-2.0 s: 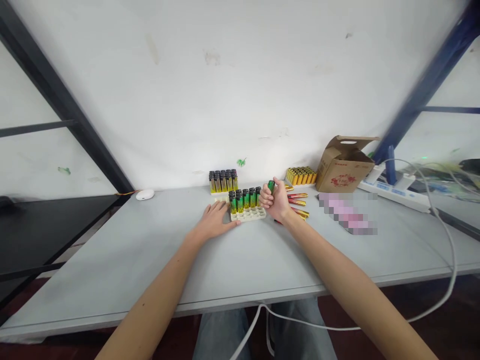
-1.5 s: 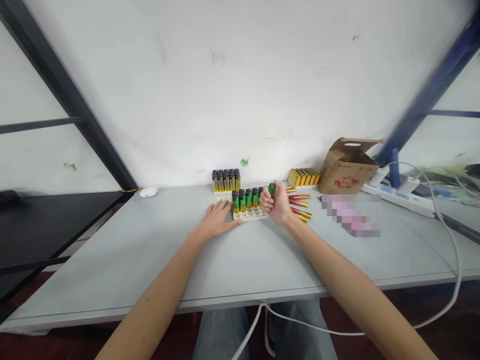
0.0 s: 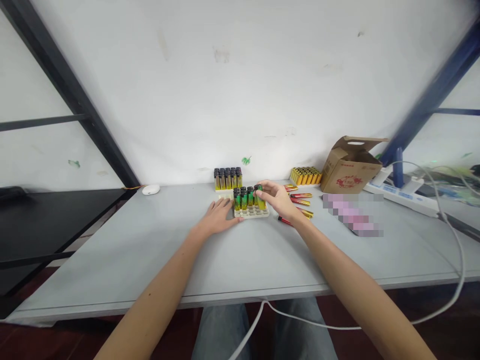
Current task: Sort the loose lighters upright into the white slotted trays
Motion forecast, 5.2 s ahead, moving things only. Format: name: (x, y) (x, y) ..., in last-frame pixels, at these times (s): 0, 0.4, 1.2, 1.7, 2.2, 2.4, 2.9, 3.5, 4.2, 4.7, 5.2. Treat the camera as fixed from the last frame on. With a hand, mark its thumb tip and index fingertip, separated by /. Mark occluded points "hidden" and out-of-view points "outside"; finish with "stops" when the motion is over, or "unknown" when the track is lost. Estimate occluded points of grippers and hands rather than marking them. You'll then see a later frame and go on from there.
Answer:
green and yellow lighter: (260, 197) (253, 200) (248, 200) stops
red and yellow lighter: hidden hidden hidden hidden (284, 197) (284, 197) (269, 197) (282, 183) (271, 192) (259, 197) (269, 195)
right hand: (257, 192)/(256, 190) (253, 202)/(250, 198) (255, 198)/(252, 194) (253, 201)/(252, 186) (254, 199)/(257, 183) (251, 202)/(255, 183) (269, 199)/(271, 199) (283, 173)/(280, 178) (268, 181)/(259, 185) (258, 188)/(253, 202) (269, 185)/(270, 199)

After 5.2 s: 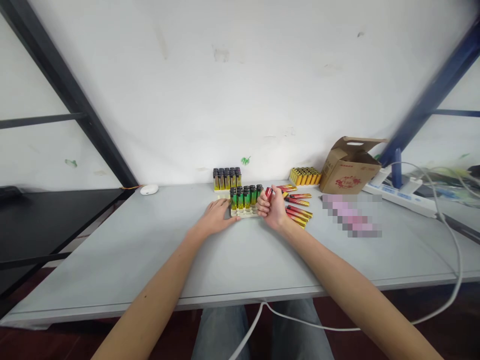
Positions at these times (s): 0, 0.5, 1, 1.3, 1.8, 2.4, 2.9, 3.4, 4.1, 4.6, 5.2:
red and yellow lighter: (268, 195) (266, 195) (262, 194) (256, 199) stops
red and yellow lighter: hidden hidden hidden hidden hidden hidden (282, 198) (271, 200) (271, 200) (278, 184) (279, 191)
right hand: (268, 185)/(270, 199) (268, 186)/(266, 197) (260, 189)/(260, 186) (257, 197)/(256, 193) (257, 198)/(255, 187) (257, 198)/(257, 180) (288, 192)/(281, 187) (280, 206)/(265, 200) (273, 201)/(267, 200) (270, 183)/(271, 186) (279, 176)/(279, 191)

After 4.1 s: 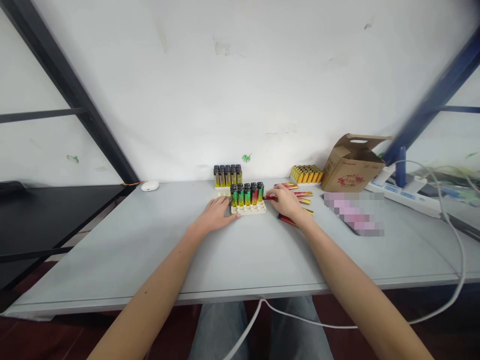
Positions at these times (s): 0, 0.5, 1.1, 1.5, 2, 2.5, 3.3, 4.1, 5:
red and yellow lighter: (271, 198) (279, 181) (279, 189) (280, 189) (277, 189) (271, 192) (275, 192) (269, 191) (263, 197)
right hand: (274, 199)/(267, 198) (271, 180)/(271, 183) (280, 174)/(280, 188) (278, 179)/(282, 191) (277, 179)/(278, 191) (273, 180)/(268, 191) (276, 183)/(277, 193) (268, 182)/(265, 186) (265, 191)/(262, 186)

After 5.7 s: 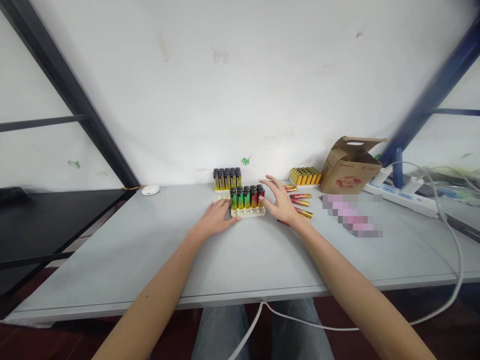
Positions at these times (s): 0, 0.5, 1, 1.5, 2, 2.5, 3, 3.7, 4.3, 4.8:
red and yellow lighter: hidden (279, 189) (270, 198) (270, 199) (277, 184) (275, 190) (275, 191) (271, 191) (247, 208) (243, 205)
right hand: (261, 198)/(259, 185) (278, 197)/(277, 188) (276, 201)/(267, 193) (273, 201)/(271, 198) (273, 187)/(271, 184) (274, 177)/(276, 193) (275, 182)/(278, 197) (276, 180)/(272, 186) (247, 205)/(243, 199) (246, 204)/(244, 199)

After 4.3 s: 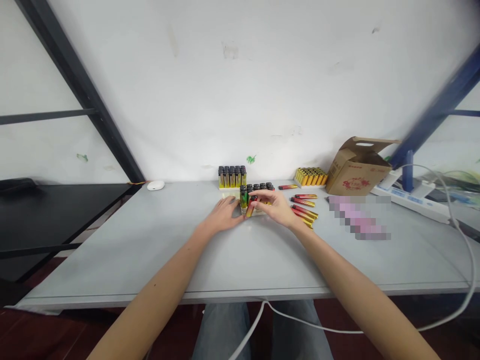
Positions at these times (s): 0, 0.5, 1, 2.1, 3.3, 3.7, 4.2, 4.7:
red and yellow lighter: (252, 206) (248, 203) (244, 201) stops
red and yellow lighter: (288, 187) (288, 187) (288, 187) (279, 196) (275, 190) (266, 198) (264, 199) (252, 200)
right hand: (252, 204)/(248, 197) (251, 202)/(249, 197) (249, 204)/(244, 190) (283, 197)/(276, 193) (277, 177)/(277, 197) (266, 188)/(268, 205) (266, 187)/(261, 201) (253, 201)/(248, 197)

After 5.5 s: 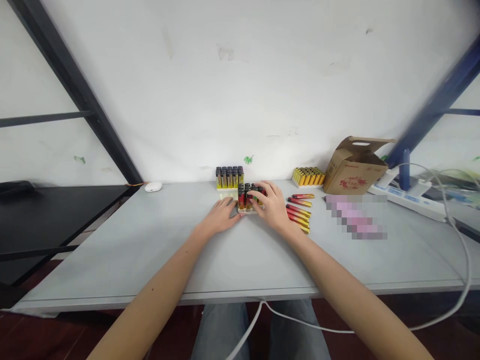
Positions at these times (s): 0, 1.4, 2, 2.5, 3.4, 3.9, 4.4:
red and yellow lighter: (303, 196) (278, 198) (289, 182) (280, 189) (282, 190) (272, 189) (257, 200)
right hand: (254, 200)/(247, 195) (284, 200)/(275, 193) (289, 175)/(284, 178) (282, 179)/(284, 195) (284, 180)/(284, 197) (275, 178)/(266, 183) (258, 200)/(253, 195)

